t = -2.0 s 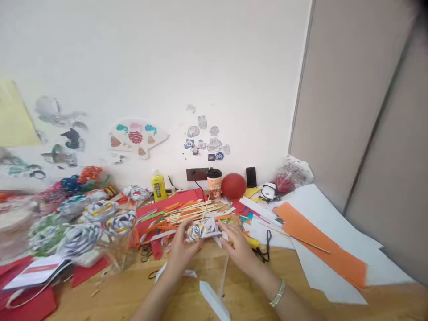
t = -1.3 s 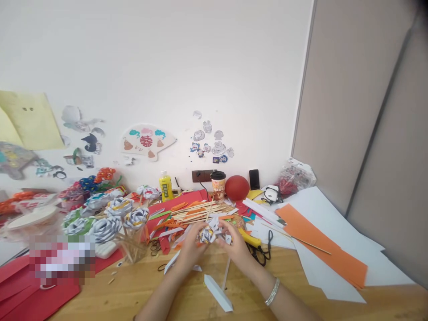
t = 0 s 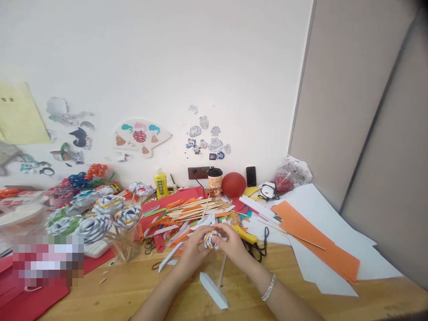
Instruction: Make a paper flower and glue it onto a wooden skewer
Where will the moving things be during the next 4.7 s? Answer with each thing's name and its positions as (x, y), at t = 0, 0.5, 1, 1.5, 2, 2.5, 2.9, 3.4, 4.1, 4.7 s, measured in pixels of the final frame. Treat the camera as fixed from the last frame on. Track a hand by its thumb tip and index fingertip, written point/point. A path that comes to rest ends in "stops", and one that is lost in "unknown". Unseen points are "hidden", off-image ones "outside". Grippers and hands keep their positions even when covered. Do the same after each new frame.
left hand: (207, 248)/(214, 231) (207, 246)/(212, 230) (208, 245)/(212, 230) (207, 247)/(215, 230) (206, 247)/(215, 230) (207, 247)/(216, 230) (208, 246)/(215, 231) (206, 248)/(214, 229) (213, 244)/(207, 222) (211, 246)/(214, 228)
right hand: (213, 237)/(211, 227) (218, 240)/(209, 227) (216, 238)/(209, 227) (217, 242)/(210, 227) (216, 242)/(211, 227) (219, 241)/(211, 226) (220, 240)/(211, 226) (218, 235)/(213, 225) (219, 233)/(216, 224) (216, 234)/(217, 235)

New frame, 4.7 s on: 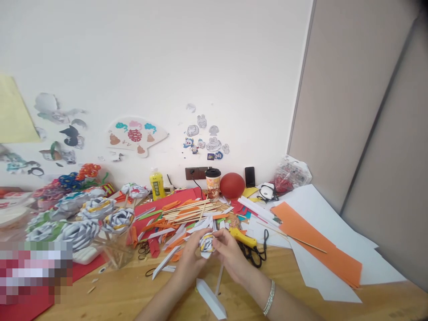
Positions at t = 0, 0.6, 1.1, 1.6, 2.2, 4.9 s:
white and yellow paper flower: (207, 243) (169, 226) (149, 225) (162, 227) (179, 230) (196, 246)
left hand: (209, 250)/(211, 231) (180, 225)/(169, 212) (162, 221)/(151, 213) unknown
right hand: (214, 238)/(215, 239) (211, 241)/(210, 236) (207, 253)/(205, 251) (204, 258)/(203, 257) (214, 241)/(213, 238) unknown

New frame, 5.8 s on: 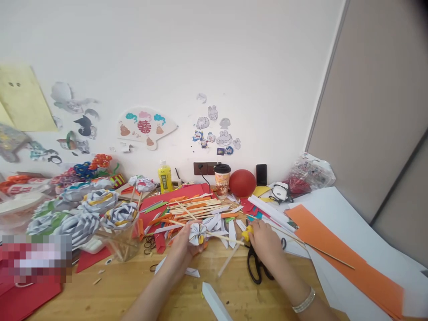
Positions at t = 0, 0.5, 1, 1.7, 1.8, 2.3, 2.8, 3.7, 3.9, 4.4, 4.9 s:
white and yellow paper flower: (197, 235) (195, 226) (201, 227) (203, 230) (203, 230) (202, 230) (201, 231) (202, 231) (201, 230) (193, 225) (204, 240)
yellow hot glue gun: (249, 234) (258, 222) (254, 228) (244, 244) (244, 244) (244, 243) (243, 243) (244, 242) (243, 244) (258, 219) (251, 229)
left hand: (192, 223)/(201, 222) (190, 224)/(193, 212) (197, 231)/(196, 214) (199, 238)/(198, 220) (199, 238)/(198, 220) (199, 239)/(197, 220) (198, 239)/(197, 220) (199, 239)/(197, 220) (199, 237)/(196, 220) (189, 221)/(190, 215) (198, 234)/(207, 225)
right hand: (256, 231)/(253, 225) (266, 231)/(263, 221) unknown

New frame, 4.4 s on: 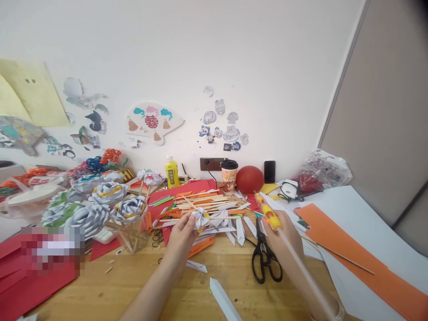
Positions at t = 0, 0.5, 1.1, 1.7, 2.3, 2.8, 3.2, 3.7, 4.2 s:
white and yellow paper flower: (200, 219) (212, 235) (191, 216) (185, 215) (184, 214) (188, 215) (184, 216) (170, 224) (172, 225)
yellow hot glue gun: (269, 215) (260, 225) (262, 228) stops
wooden skewer: (247, 239) (247, 239) (245, 227) (225, 228) (226, 228) (230, 227) (227, 229) (217, 240) (220, 240)
left hand: (197, 215)/(197, 210) (206, 228)/(214, 220) (186, 212)/(193, 206) (178, 212)/(184, 203) (177, 214)/(182, 203) (187, 216)/(186, 205) (184, 223)/(188, 204) (176, 226)/(183, 213) (179, 231)/(188, 218)
right hand: (264, 220)/(264, 216) (261, 224)/(255, 219) (249, 231)/(243, 231) (249, 236)/(243, 240) (252, 237)/(246, 244) (258, 235)/(250, 236) (252, 235)/(251, 246) (238, 244)/(240, 257) (242, 246)/(246, 257)

